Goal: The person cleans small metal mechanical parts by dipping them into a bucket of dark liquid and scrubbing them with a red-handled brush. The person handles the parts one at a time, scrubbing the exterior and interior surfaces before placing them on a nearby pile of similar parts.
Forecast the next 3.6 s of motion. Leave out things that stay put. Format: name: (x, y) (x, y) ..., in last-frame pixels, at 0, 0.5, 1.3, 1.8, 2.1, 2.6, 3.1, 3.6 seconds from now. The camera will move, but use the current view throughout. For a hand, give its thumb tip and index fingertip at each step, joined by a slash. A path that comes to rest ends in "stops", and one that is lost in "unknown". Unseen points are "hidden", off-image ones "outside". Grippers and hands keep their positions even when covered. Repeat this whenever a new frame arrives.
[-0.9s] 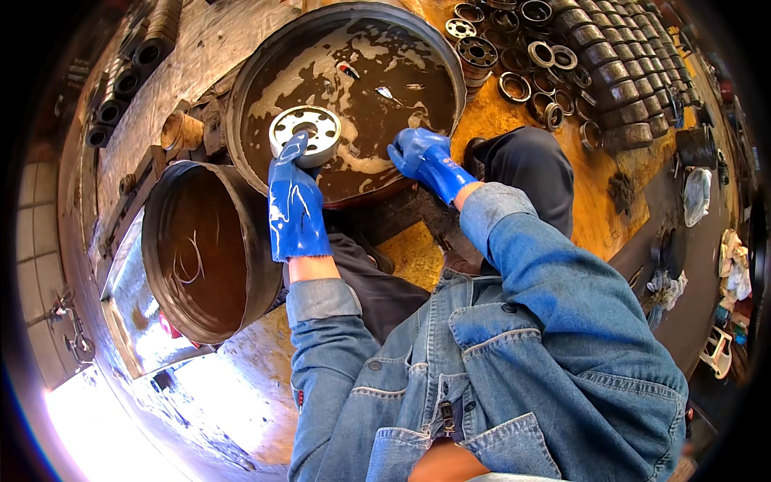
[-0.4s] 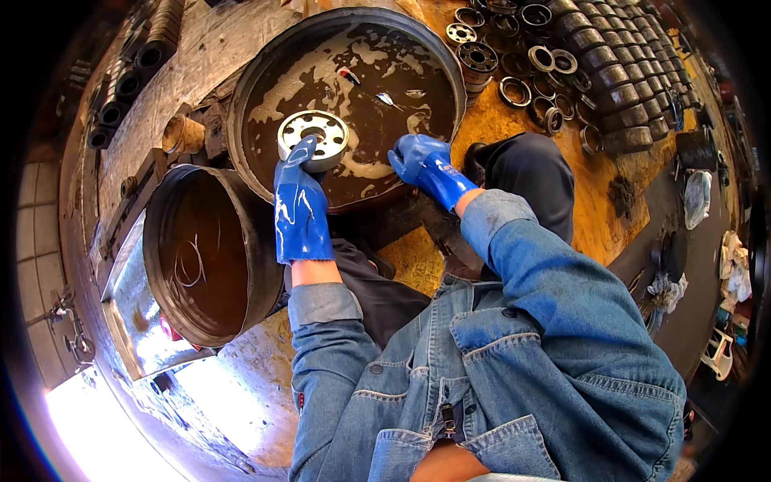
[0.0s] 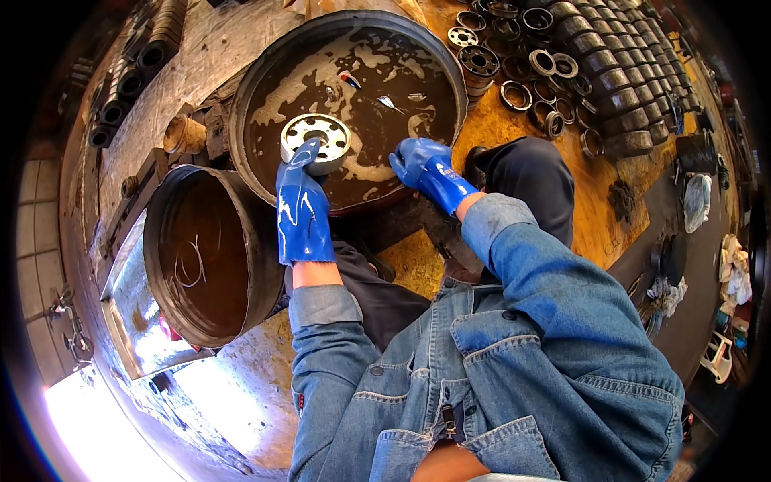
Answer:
silver metal pulley with holes: (316, 141) (317, 139) (369, 72) (498, 59) (494, 75) (482, 61) (478, 50) (478, 50)
left hand: (312, 146)/(309, 134) (316, 145)/(310, 132) (339, 109)/(347, 107) (347, 128)/(352, 127) (344, 142)/(347, 141) (343, 142)/(345, 142) (342, 140)/(349, 137) (340, 123)/(352, 127)
right hand: (393, 157)/(405, 158) (374, 127)/(378, 151) (400, 64)/(390, 74) (512, 61)/(505, 66) (504, 80)/(497, 85) (494, 67)/(486, 74) (490, 37)/(482, 43) (328, 150)/(314, 156)

